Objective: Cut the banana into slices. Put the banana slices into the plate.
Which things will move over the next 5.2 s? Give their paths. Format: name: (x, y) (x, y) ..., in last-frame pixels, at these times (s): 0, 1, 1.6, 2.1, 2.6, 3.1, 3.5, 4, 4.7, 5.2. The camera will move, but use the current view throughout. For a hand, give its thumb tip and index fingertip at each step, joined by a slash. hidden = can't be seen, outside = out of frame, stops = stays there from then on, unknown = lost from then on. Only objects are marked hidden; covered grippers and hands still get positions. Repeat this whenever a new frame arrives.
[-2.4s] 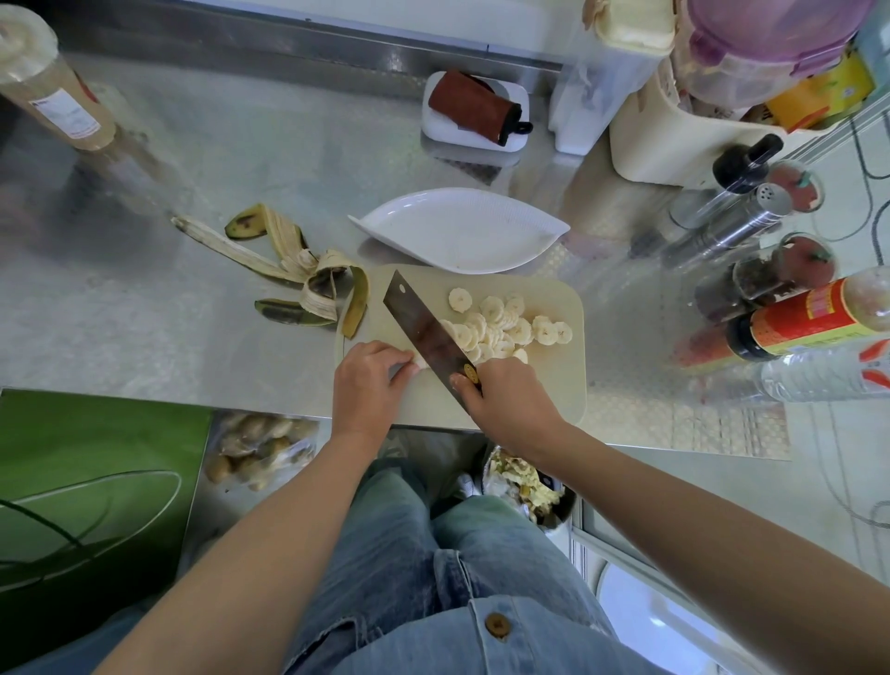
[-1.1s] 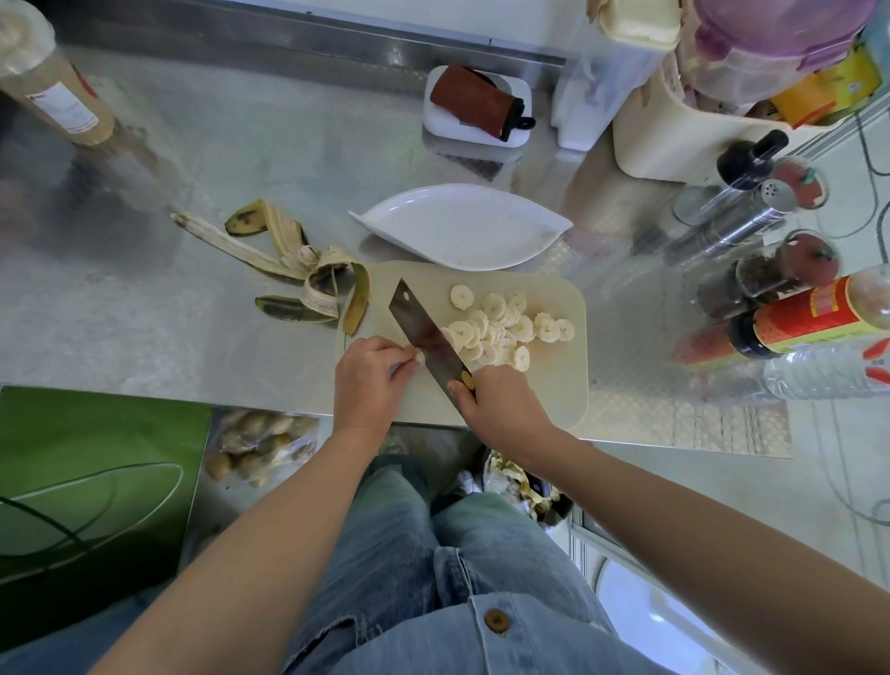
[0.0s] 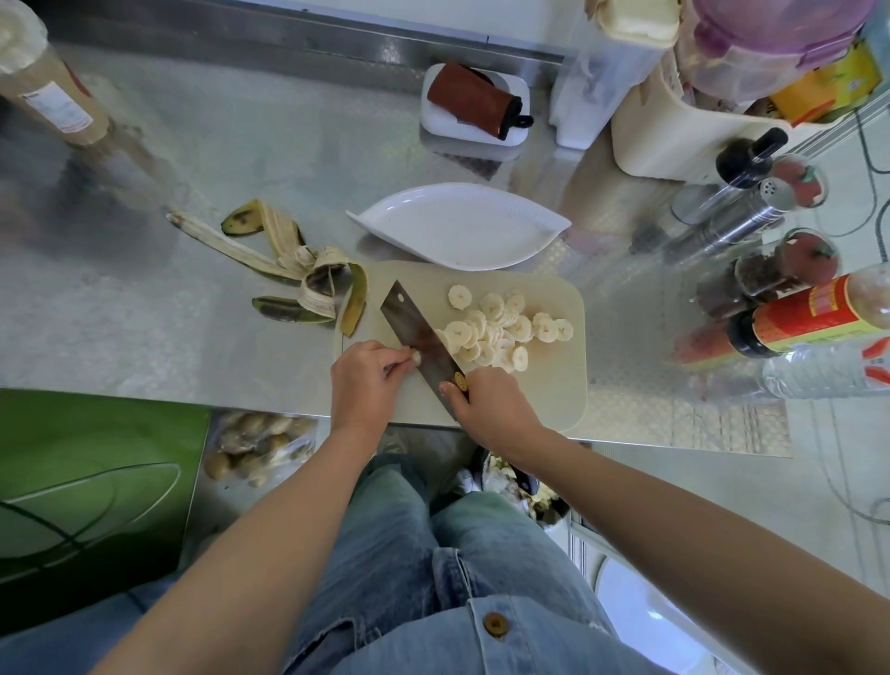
cleaver with black handle: (430, 353) (430, 355) (433, 352) (434, 350) (432, 354) (434, 351) (430, 353) (434, 350) (473, 346) (491, 317)
left hand: (414, 359)/(410, 352) (413, 359)/(408, 354) (408, 361)/(406, 356) (408, 363)/(406, 360) (406, 360)/(406, 357) (405, 362)/(404, 360) (403, 358)/(405, 355) (404, 362)/(405, 356) (419, 355)/(418, 341) (417, 332)/(404, 327)
right hand: (446, 379)/(477, 408) (445, 379)/(477, 409) (449, 378)/(480, 409) (449, 378)/(483, 411) (448, 380)/(479, 410) (449, 377)/(482, 411) (446, 378)/(479, 409) (450, 375)/(484, 408) (484, 370)/(509, 406) (502, 345)/(529, 380)

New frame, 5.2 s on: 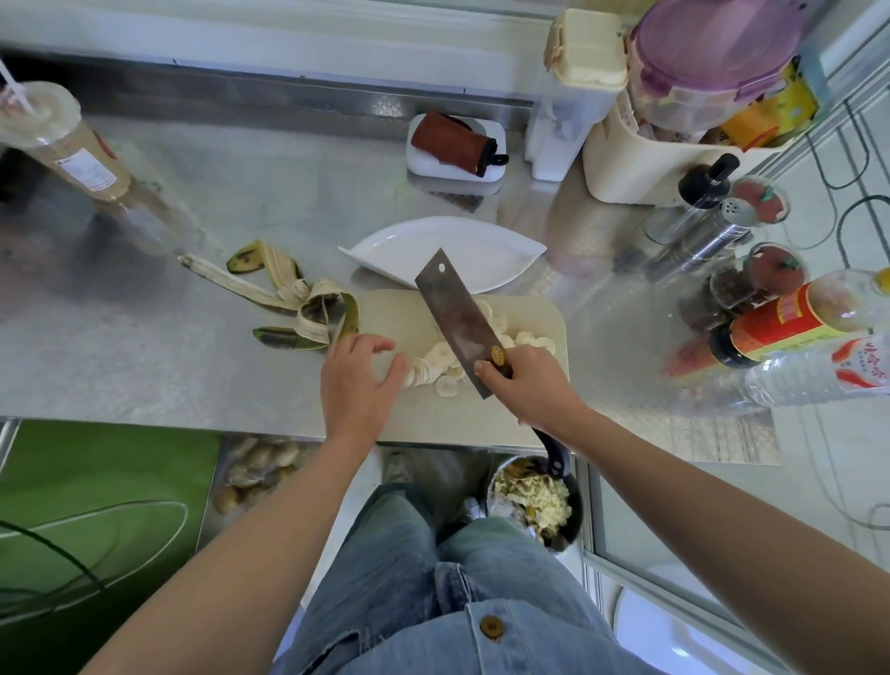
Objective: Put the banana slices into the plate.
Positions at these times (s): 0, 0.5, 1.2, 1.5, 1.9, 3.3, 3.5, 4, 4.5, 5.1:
cleaver with black handle: (470, 335) (452, 290) (402, 271) (394, 271) (397, 281) (411, 300) (409, 299) (399, 286) (399, 290) (403, 280)
few banana slices: hidden (445, 292) (382, 264) (380, 267) (384, 271) (384, 297) (383, 296) (382, 289) (406, 262) (406, 262)
left hand: (403, 353)/(392, 349) (406, 259)/(438, 282) (344, 236)/(367, 245) (339, 239)/(361, 247) (345, 242)/(365, 253) (356, 246)/(376, 265) (353, 247)/(371, 263) (344, 242)/(362, 255) stops
right hand: (482, 361)/(509, 393) (502, 318)/(501, 318) (418, 270)/(407, 255) (405, 265)/(388, 246) (410, 266)/(405, 255) (396, 247)/(386, 237) (399, 246)/(392, 239) (380, 287)/(350, 267) (408, 265)/(392, 259) (431, 256)/(420, 244)

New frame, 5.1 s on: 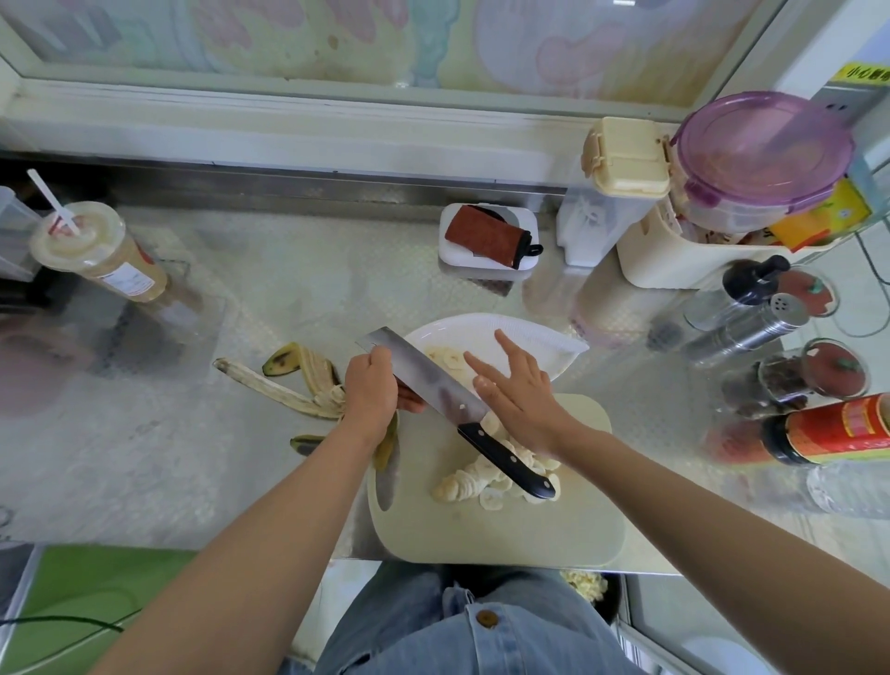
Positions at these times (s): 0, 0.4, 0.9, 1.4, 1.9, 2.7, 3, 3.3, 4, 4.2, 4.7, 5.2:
cleaver with black handle: (445, 392) (476, 397) (608, 426) (649, 493) (596, 496) (613, 476) (552, 410) (525, 391) (538, 395) (548, 396) (539, 393) (546, 380)
bunch of banana slices: (528, 452) (528, 452) (528, 452) (528, 452) (547, 450) (573, 431) (512, 374) (485, 358) (507, 361) (526, 361) (533, 352) (541, 343)
left hand: (382, 353)/(408, 368) (408, 351)/(441, 380) (536, 386)/(544, 421) (539, 473)/(515, 429) (532, 464)/(513, 431) (543, 424)/(531, 398) (482, 372)/(466, 346) (458, 358)/(441, 346) (481, 357)/(485, 327) (468, 359)/(468, 332) (532, 362)/(538, 329) (485, 367)/(490, 340)
right hand: (477, 376)/(462, 355) (492, 436)/(505, 376) (630, 471)/(627, 482) (676, 520)/(689, 548) (624, 509)/(642, 535) (638, 488)/(661, 508) (573, 423)/(594, 435) (548, 406)/(561, 415) (564, 413)/(571, 424) (577, 412)/(591, 425) (559, 404)/(570, 420) (570, 398)/(584, 412)

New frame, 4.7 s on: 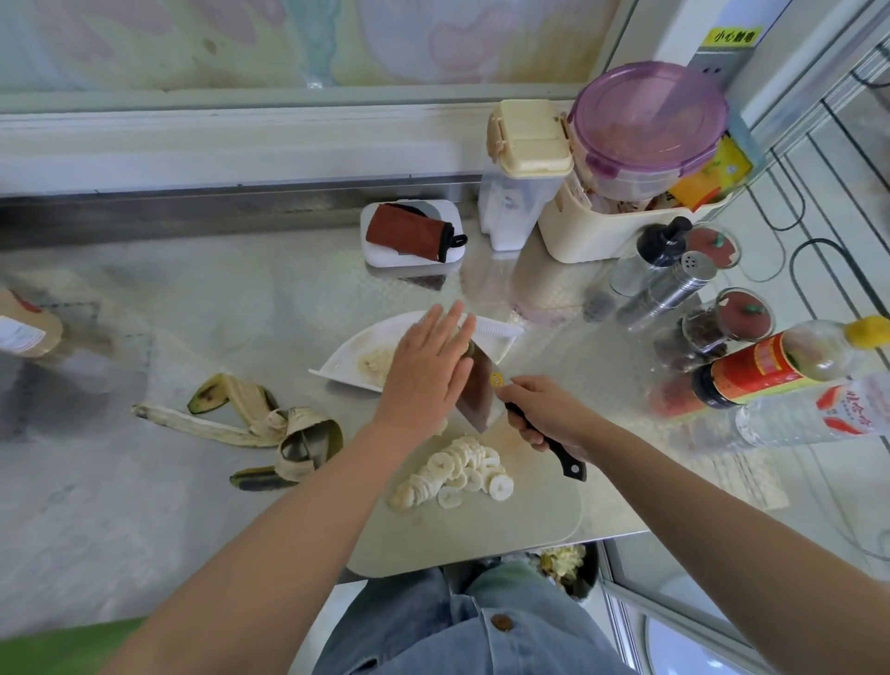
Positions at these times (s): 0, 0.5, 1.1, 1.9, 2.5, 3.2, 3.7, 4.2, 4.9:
cleaver with black handle: (478, 384) (483, 370) (473, 372) (477, 368) (473, 369) (460, 357) (448, 370) (495, 378) (569, 440)
bunch of banana slices: (458, 347) (462, 336) (454, 353) (444, 351) (408, 378) stops
left hand: (466, 355)/(469, 321) (424, 366)/(426, 338) (444, 365)/(445, 340) (420, 360)/(406, 336) (437, 372)/(431, 333) (417, 331)/(441, 348) (371, 349)/(351, 337) (388, 346)/(386, 362) (424, 449)/(407, 427)
right hand: (499, 391)/(511, 405) (509, 383)/(523, 396) (498, 385)/(514, 399) (502, 381)/(514, 396) (494, 384)/(509, 400) (494, 402)/(481, 378) (504, 413)/(482, 368) (540, 420)/(525, 385) (599, 460)/(608, 489)

